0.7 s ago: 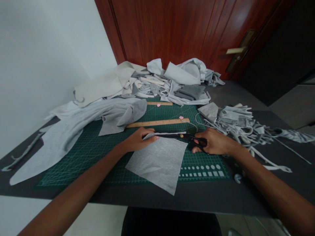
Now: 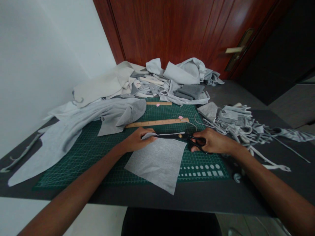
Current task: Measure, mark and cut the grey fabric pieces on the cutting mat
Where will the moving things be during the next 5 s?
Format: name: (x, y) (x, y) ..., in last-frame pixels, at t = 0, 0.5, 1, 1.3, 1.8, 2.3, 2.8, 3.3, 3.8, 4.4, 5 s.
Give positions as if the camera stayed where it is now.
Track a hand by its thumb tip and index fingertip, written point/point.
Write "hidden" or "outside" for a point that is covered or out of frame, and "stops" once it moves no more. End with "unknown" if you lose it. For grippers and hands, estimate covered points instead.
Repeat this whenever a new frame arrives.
right hand: (191, 150)/(199, 147) (192, 154)/(201, 148) (191, 153)/(199, 148) (190, 151)/(198, 148) (191, 151)/(198, 147) (191, 151)/(198, 147) (191, 150)/(198, 148) (198, 146)/(201, 147) (198, 146)/(201, 148) (197, 145)/(201, 148) (196, 144)/(200, 147)

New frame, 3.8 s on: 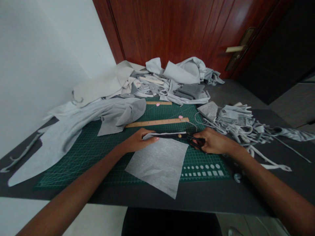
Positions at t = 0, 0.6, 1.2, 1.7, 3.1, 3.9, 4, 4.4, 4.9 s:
right hand: (198, 145)/(201, 147) (197, 144)/(201, 147) (196, 144)/(200, 147) (190, 147)/(198, 147) (190, 146)/(200, 147) (190, 146)/(199, 148) (190, 146)/(199, 148) (191, 145)/(200, 148) (190, 150)/(200, 149)

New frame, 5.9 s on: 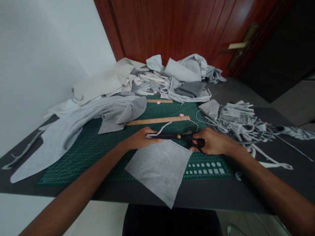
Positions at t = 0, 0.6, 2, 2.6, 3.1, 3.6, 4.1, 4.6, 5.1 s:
right hand: (190, 150)/(199, 148) (188, 152)/(196, 149) (185, 151)/(192, 149) stops

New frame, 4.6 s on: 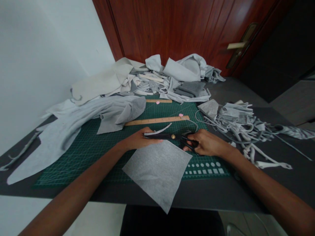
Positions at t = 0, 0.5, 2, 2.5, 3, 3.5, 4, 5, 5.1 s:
black scissors: (173, 136) (174, 135) (192, 109) (188, 115) (190, 118) (194, 107) (197, 116) stops
light grey fabric square: (157, 171) (157, 171) (149, 156) (149, 161) (158, 165) (152, 144) (151, 143) (150, 149) (149, 152)
thin grey fabric strip: (162, 130) (164, 129) (162, 119) stops
left hand: (161, 142)/(159, 140) (163, 141)/(161, 141) (148, 128)/(151, 125) (148, 136)/(147, 137) (160, 136)/(166, 135) (147, 122)/(153, 118) (147, 121)/(152, 119) (147, 127)/(152, 122) (147, 128)/(151, 128)
right hand: (185, 148)/(192, 149) (184, 147)/(191, 148) (194, 125)/(201, 128) (196, 128)/(198, 126) (196, 136)/(198, 132) (199, 125)/(201, 121) (203, 131)/(207, 128) (203, 126)/(208, 128) (203, 124)/(207, 127)

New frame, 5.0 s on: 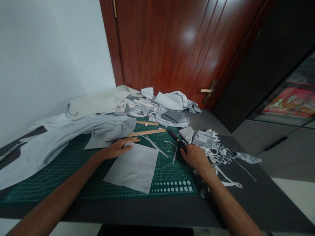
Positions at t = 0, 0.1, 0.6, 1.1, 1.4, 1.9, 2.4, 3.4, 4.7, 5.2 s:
light grey fabric square: (134, 167) (133, 170) (133, 166) (131, 170) (131, 169) (131, 172) (131, 172) (131, 172) (141, 151) (180, 131)
long wooden ruler: (146, 132) (146, 132) (146, 132) (146, 132) (146, 134) (145, 135) (143, 139) (142, 139) (145, 140) (145, 140)
large light grey cloth: (63, 134) (63, 134) (63, 134) (63, 134) (63, 134) (63, 134) (63, 134) (63, 134) (60, 137) (54, 139)
left hand: (134, 146)/(139, 143) (134, 148)/(138, 148) (132, 144)/(136, 143) (141, 157)/(149, 153) (141, 158)/(149, 150) (141, 157)/(148, 148) (137, 147)/(144, 143) (128, 141)/(133, 137) (116, 132)/(119, 126) (121, 137)/(126, 128)
right hand: (182, 149)/(187, 151) (182, 148)/(186, 150) (167, 155)/(161, 150) (158, 159)/(152, 160) (162, 135)/(159, 133) (158, 131)/(161, 130) (152, 140)/(151, 137) (159, 144)/(157, 142) (160, 138)/(161, 139) (189, 134)/(196, 126)

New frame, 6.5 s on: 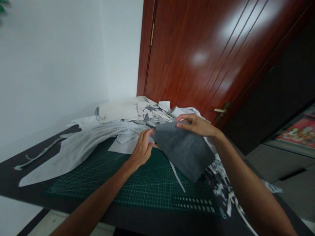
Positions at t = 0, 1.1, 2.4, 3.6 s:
dark grey fabric piece: (186, 148) (179, 170) (170, 177) (169, 175)
left hand: (152, 140)/(154, 129) (156, 143)/(151, 147) (148, 191)/(145, 197) (159, 184)/(166, 177)
right hand: (176, 124)/(176, 123) (189, 161)/(186, 159) (186, 206)/(187, 201) (180, 186)/(184, 193)

